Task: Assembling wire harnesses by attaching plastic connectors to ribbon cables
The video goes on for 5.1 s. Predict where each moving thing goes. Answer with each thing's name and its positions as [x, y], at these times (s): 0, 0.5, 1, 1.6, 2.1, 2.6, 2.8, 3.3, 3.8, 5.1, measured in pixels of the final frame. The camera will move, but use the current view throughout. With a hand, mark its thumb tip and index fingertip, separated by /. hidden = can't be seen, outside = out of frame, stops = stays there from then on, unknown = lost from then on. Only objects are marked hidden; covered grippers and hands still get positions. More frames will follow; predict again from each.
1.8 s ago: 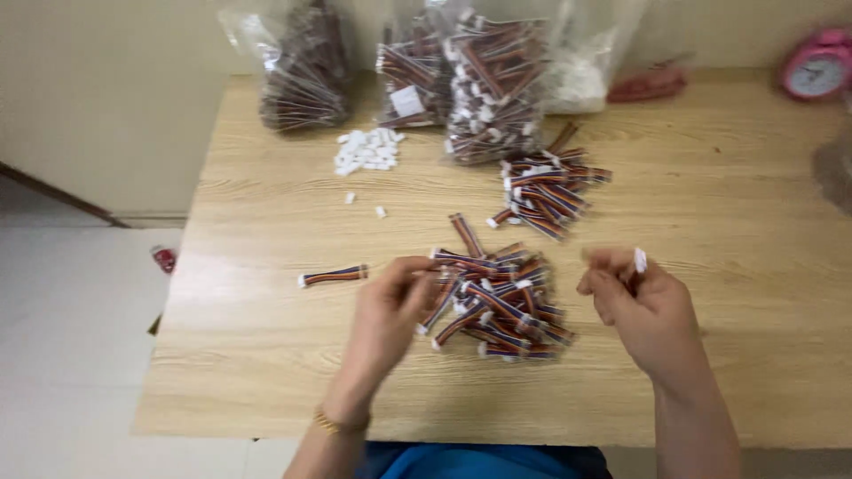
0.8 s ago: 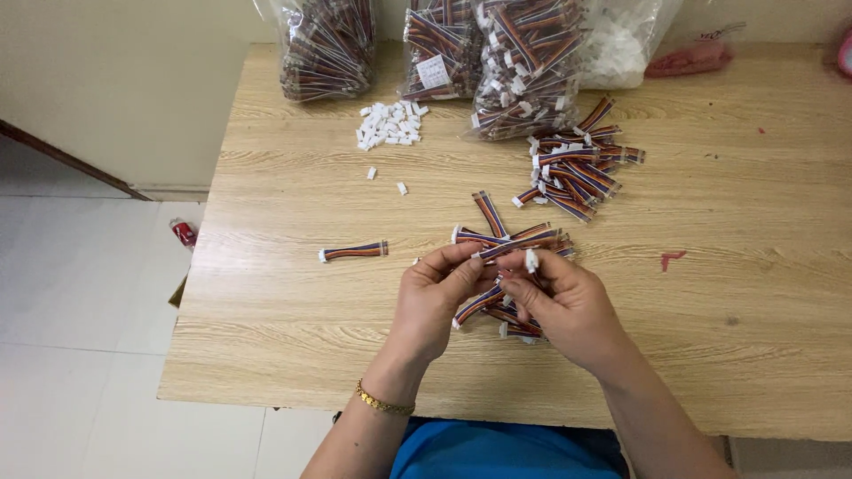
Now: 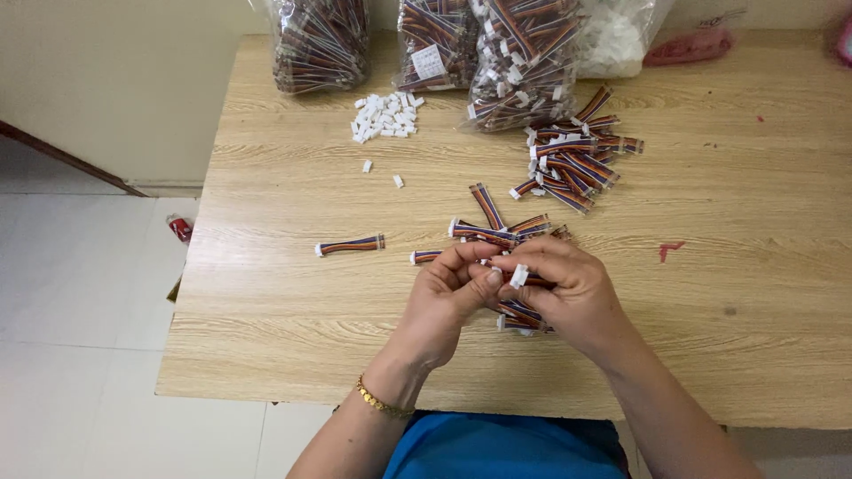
left hand: [499, 274]/[494, 250] [488, 270]/[490, 251] [498, 270]/[489, 246] [492, 268]/[487, 246] [501, 272]/[493, 248] [496, 274]/[490, 250] [495, 273]/[489, 249] [508, 272]/[510, 267] [500, 273]/[502, 265] [509, 273]/[502, 255]
right hand: [502, 287]/[499, 258] [499, 279]/[490, 253] [510, 279]/[502, 256] [513, 277]/[504, 248] [510, 283]/[499, 262] [503, 285]/[502, 257] [507, 282]/[502, 255] [516, 282]/[503, 259] [514, 280]/[504, 251] [521, 279]/[509, 256]

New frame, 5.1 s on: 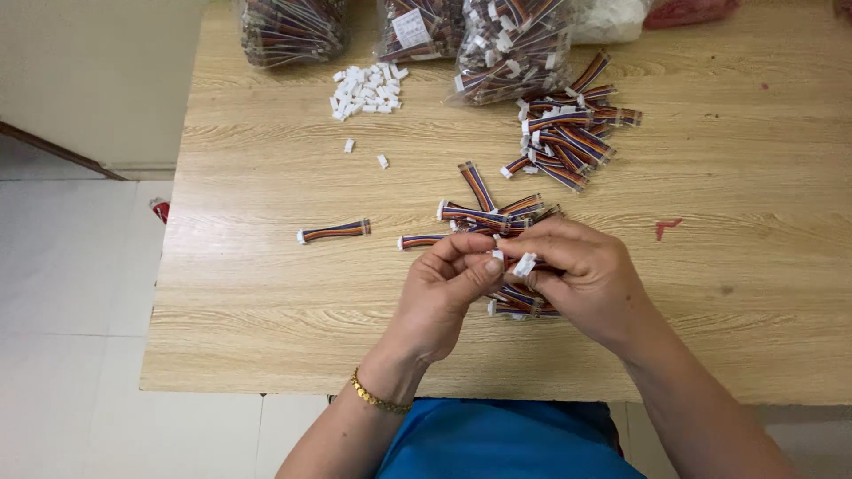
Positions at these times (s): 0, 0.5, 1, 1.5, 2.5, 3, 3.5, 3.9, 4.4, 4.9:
striped ribbon cable with white connector: [510, 259] [505, 249] [500, 284] [489, 233] stops
ribbon cable with thick white connector: [539, 269] [541, 255] [525, 288] [546, 234] [687, 230] [694, 236] [676, 248] [589, 265] [535, 274] [508, 269]
striped ribbon cable with white connector: [334, 232] [334, 232] [334, 232] [334, 232] [313, 230] [373, 214] [482, 253] [496, 239] [501, 232] [477, 252]
left hand: [499, 263]/[491, 244] [480, 256]/[479, 237] [498, 289]/[500, 268] [480, 249]/[482, 225] [295, 244]/[296, 240] [352, 244]/[344, 230] [442, 255]/[438, 237] [449, 250]/[453, 231] [453, 249]/[454, 233] [466, 258]/[456, 232]
right hand: [511, 271]/[498, 247] [524, 263]/[520, 243] [520, 277]/[534, 284] [550, 242]/[550, 233] [657, 230]/[677, 239] [670, 230]/[682, 247] [647, 251]/[647, 233] [565, 272]/[558, 271] [495, 291]/[494, 259] [488, 268]/[478, 242]

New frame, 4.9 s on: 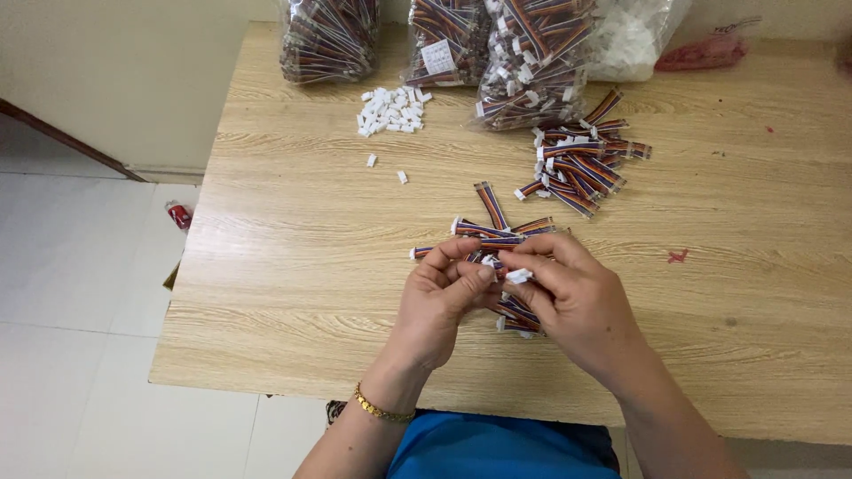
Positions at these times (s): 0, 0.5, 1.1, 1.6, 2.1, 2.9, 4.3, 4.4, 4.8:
ribbon cable with thick white connector: [530, 282] [530, 287] [523, 290] [533, 311] [535, 296] [530, 298] hidden hidden hidden
striped ribbon cable with white connector: [498, 266] [497, 272] [511, 274] [521, 300] [519, 288] [516, 293] hidden hidden hidden
left hand: [487, 271]/[477, 247] [500, 280]/[493, 255] [494, 282]/[497, 264] [513, 308]/[515, 293] [510, 289]/[514, 274] [514, 297]/[517, 282] [367, 279]/[362, 259] [368, 293]/[363, 268] [384, 285]/[384, 267]
right hand: [510, 280]/[502, 255] [506, 290]/[493, 262] [525, 282]/[532, 282] [531, 303]/[543, 306] [541, 287]/[535, 288] [530, 293]/[541, 296] [685, 264]/[697, 241] [720, 279]/[728, 261] [669, 259]/[693, 247]

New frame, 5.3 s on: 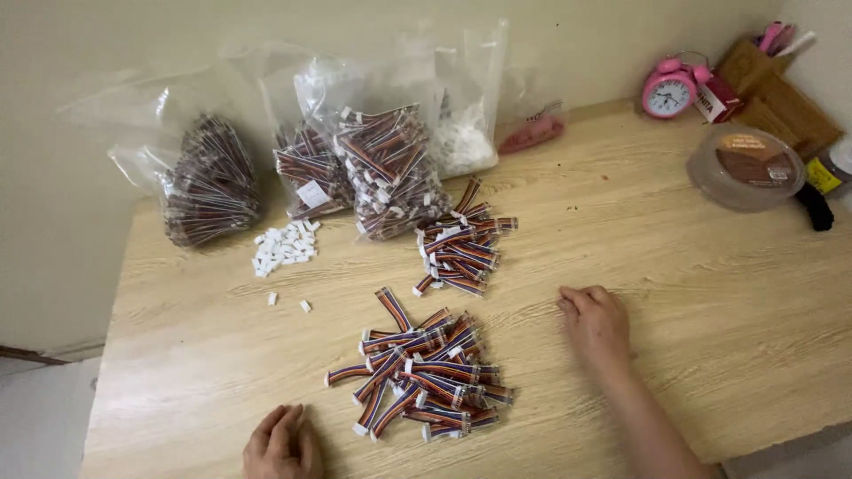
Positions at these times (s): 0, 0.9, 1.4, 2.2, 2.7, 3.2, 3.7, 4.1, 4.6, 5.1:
clear bag of small red pieces: [531, 130] [531, 130] [540, 131] [547, 127] [539, 130] [550, 134] [531, 139] stops
bunch of striped ribbon cables: [437, 382] [437, 382] [437, 382] [437, 382] [437, 382] [437, 382] [437, 382] [437, 382] [447, 379] [436, 359]
left hand: [301, 423]/[298, 407] [539, 145]/[545, 128] [539, 107]/[532, 100] [536, 122]/[528, 124] [534, 127]/[551, 122] [530, 135]/[566, 111] [505, 158]/[519, 135] [408, 244]/[401, 207] [323, 462]/[311, 436] [340, 458]/[330, 428]
right hand: [564, 301]/[562, 289] [559, 299]/[573, 301] [560, 302]/[571, 303] [570, 64]/[572, 84] [539, 88]/[550, 93] [584, 91]/[582, 92] [625, 336]/[622, 329] [609, 348]/[608, 342] [455, 435]/[459, 352] [430, 408]/[433, 336]

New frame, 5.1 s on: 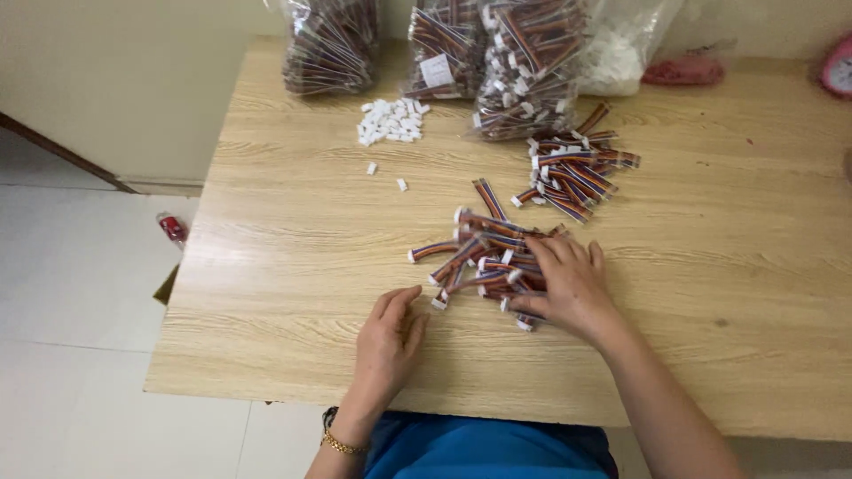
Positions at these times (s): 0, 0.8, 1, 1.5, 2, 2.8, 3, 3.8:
bunch of striped ribbon cables: [506, 269] [537, 266] [555, 257] [513, 248] [499, 276] [518, 398] [502, 405] [429, 290]
left hand: [422, 316]/[419, 287] [432, 274]/[433, 268] [439, 268]/[433, 249] [525, 273]/[489, 207] [526, 312]/[488, 246] [515, 380]/[540, 372] [496, 382]/[525, 371] [435, 272]/[433, 262]
right hand: [508, 303]/[528, 239] [545, 286]/[549, 242] [577, 269]/[585, 235] [506, 268]/[508, 242] [485, 282]/[461, 278] [502, 316]/[482, 304] [497, 329]/[482, 324] [464, 333]/[464, 323]

